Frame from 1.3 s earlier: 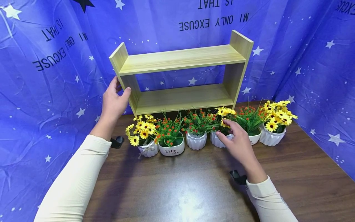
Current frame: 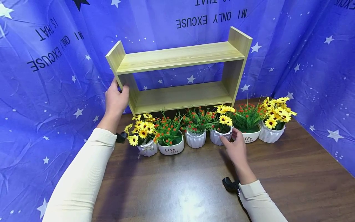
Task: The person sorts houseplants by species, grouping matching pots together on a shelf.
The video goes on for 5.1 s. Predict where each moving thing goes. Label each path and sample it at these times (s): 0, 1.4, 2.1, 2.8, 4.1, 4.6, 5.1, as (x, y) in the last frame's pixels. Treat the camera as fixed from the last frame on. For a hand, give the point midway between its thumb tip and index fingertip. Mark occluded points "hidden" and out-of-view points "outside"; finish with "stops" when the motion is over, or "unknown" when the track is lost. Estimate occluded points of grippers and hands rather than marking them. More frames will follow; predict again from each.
yellow daisies in white faceted pot: (222, 126) (221, 126) (221, 126) (221, 127) (228, 117) (233, 94) (240, 50)
right hand: (228, 132) (223, 131) (222, 131) (222, 131) (232, 122) (237, 100) (243, 59)

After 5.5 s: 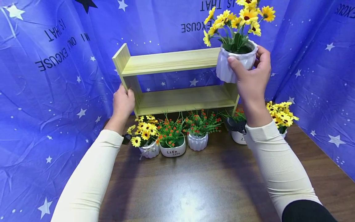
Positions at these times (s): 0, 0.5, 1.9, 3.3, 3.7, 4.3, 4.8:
yellow daisies in white faceted pot: (237, 44) (231, 38) (222, 30) stops
right hand: (241, 50) (236, 43) (225, 34) (269, 95) (273, 115) (284, 129) (285, 134)

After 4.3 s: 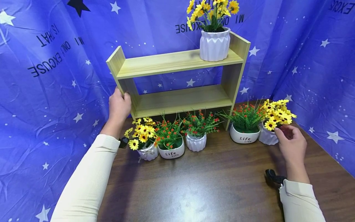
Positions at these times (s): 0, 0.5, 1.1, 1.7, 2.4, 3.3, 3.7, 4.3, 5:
yellow daisies in white ribbed pot: (274, 122) (274, 122) (274, 122) (275, 122) (282, 117) (261, 63) (233, 50) (200, 41) (183, 35)
right hand: (281, 128) (283, 132) (277, 131) (277, 130) (285, 125) (261, 78) (237, 66) (205, 56) (186, 47)

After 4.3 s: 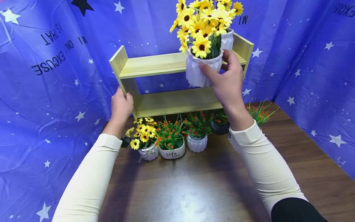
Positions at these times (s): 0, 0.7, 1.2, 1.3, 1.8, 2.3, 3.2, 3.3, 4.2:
yellow daisies in white ribbed pot: (204, 42) (186, 36) (184, 33) (183, 33) (179, 32) (179, 35) stops
right hand: (208, 57) (189, 47) (187, 44) (186, 44) (182, 42) (189, 48) (166, 136) (164, 142) (150, 160)

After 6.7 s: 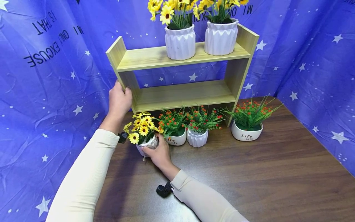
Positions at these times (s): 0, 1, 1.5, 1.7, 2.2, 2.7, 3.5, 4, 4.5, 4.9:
yellow daisies in white pot with twine bow: (145, 134) (147, 133) (153, 119) (156, 110) (152, 60) (139, 40) (134, 31) (133, 29) stops
right hand: (148, 142) (153, 140) (158, 129) (160, 120) (158, 74) (145, 51) (140, 45) (140, 42) (159, 63) (187, 90)

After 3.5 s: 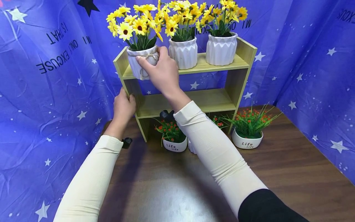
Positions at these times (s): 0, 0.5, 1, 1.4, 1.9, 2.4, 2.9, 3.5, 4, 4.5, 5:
right hand: (146, 55) (145, 51) (163, 71) (189, 97) (217, 107) (241, 114) (256, 125) (258, 135) (254, 134) stops

